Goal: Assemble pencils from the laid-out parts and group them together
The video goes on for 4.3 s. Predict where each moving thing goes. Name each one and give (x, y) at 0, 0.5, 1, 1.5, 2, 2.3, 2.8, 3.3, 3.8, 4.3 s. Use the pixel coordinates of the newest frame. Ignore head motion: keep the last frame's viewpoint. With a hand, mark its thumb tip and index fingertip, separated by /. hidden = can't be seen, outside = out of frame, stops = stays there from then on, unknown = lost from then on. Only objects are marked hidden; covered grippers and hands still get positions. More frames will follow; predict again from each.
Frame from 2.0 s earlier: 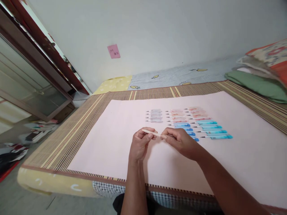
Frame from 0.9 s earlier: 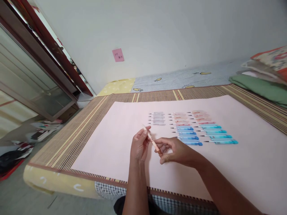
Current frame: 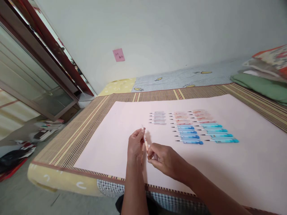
peach pencil with brown end: (146, 145) (147, 152) (146, 153) stops
left hand: (146, 129)/(146, 130) (127, 132)/(126, 131) (128, 131)/(128, 131) (129, 131)/(130, 131) (135, 138)/(134, 139) (136, 142)/(137, 141) (140, 144)/(138, 143) (135, 140)/(135, 142) (131, 142)/(130, 145) (131, 144)/(130, 146)
right hand: (153, 160)/(151, 158) (150, 167)/(148, 166) (147, 171)/(146, 171) (144, 173)/(142, 170) (151, 153)/(150, 153) (152, 153)/(149, 153) (152, 152)/(148, 151) (151, 155)/(145, 150) (151, 155)/(146, 149) (182, 194)/(177, 190)

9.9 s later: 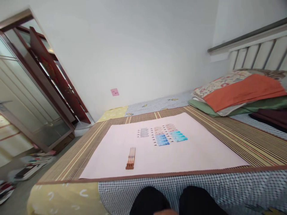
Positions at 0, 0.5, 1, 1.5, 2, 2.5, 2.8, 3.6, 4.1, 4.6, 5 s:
pale blue pencil front barrel: (161, 145) (161, 145) (161, 145) (161, 145) (161, 145) (162, 145) (162, 145) (146, 139) stops
blue pencil rear barrel: (167, 144) (167, 144) (167, 144) (167, 144) (167, 145) (167, 145) (167, 147) (165, 147) (165, 146) (164, 150) (164, 150)

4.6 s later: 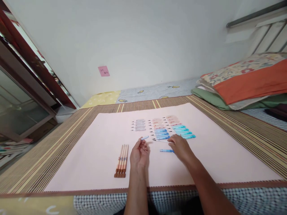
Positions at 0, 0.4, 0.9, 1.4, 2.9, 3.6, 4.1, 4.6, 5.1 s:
blue pencil rear barrel: (167, 150) (167, 150) (167, 150) (167, 150) (167, 150) (166, 146) (167, 139) stops
thin white pencil refill with dark tip: (161, 141) (161, 142) (160, 142) (157, 135) (155, 138) (150, 136) (154, 139) stops
left hand: (141, 139)/(141, 139) (141, 139)/(142, 137) (140, 139)/(141, 139) (140, 139)/(141, 140) (146, 136)/(146, 140) (141, 138)/(142, 139) stops
right hand: (171, 142)/(168, 143) (171, 143)/(170, 146) (169, 145)/(168, 147) (166, 132)/(165, 133) (159, 135)/(155, 135) (163, 146)/(163, 147) (163, 140)/(164, 137) (164, 140)/(163, 138) (162, 141)/(162, 140)

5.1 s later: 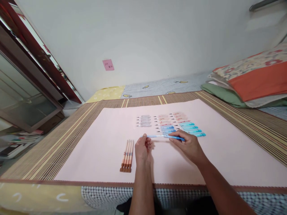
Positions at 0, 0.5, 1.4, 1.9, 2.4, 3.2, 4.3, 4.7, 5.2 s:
blue pencil rear barrel: (174, 137) (175, 138) (167, 140) (169, 139) (168, 142) (166, 143) (166, 144) (165, 146) (164, 144)
left hand: (146, 132)/(147, 138) (144, 132)/(145, 138) (149, 133)/(150, 139) (153, 135)/(153, 139) (155, 138)/(153, 136) (153, 135)/(152, 139) (156, 137)/(155, 139) stops
right hand: (170, 138)/(169, 137) (171, 138)/(170, 137) (167, 141)/(164, 139) (169, 139)/(167, 140) (168, 141)/(166, 144) (164, 143)/(166, 148) (163, 143)/(168, 151) (165, 144)/(165, 152) (165, 142)/(163, 150)

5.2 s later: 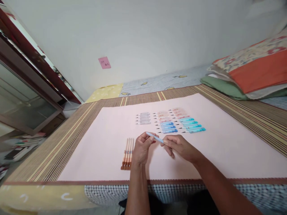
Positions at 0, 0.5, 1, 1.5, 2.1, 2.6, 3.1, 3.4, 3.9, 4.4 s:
pale blue pencil front barrel: (152, 136) (149, 134) (146, 135) (139, 138) (137, 138) (138, 140) stops
blue pencil rear barrel: (162, 142) (164, 138) (161, 144) (151, 150) (147, 152) (143, 155) (140, 159) (142, 158) (140, 158) (138, 159)
left hand: (155, 136)/(155, 135) (146, 132)/(145, 134) (146, 133)/(144, 136) (140, 133)/(138, 139) (137, 134)/(138, 133) (137, 134)/(139, 134) (137, 135)/(138, 135) (138, 135)/(139, 134) (136, 136)/(138, 135) (123, 135)/(126, 136)
right hand: (164, 139)/(163, 147) (172, 139)/(163, 135) (167, 149)/(161, 140) (158, 154)/(156, 153) (151, 160)/(151, 157) (148, 164)/(147, 161) (144, 168)/(143, 163) (146, 156)/(147, 159) (145, 166)/(143, 165) (144, 168)/(142, 167)

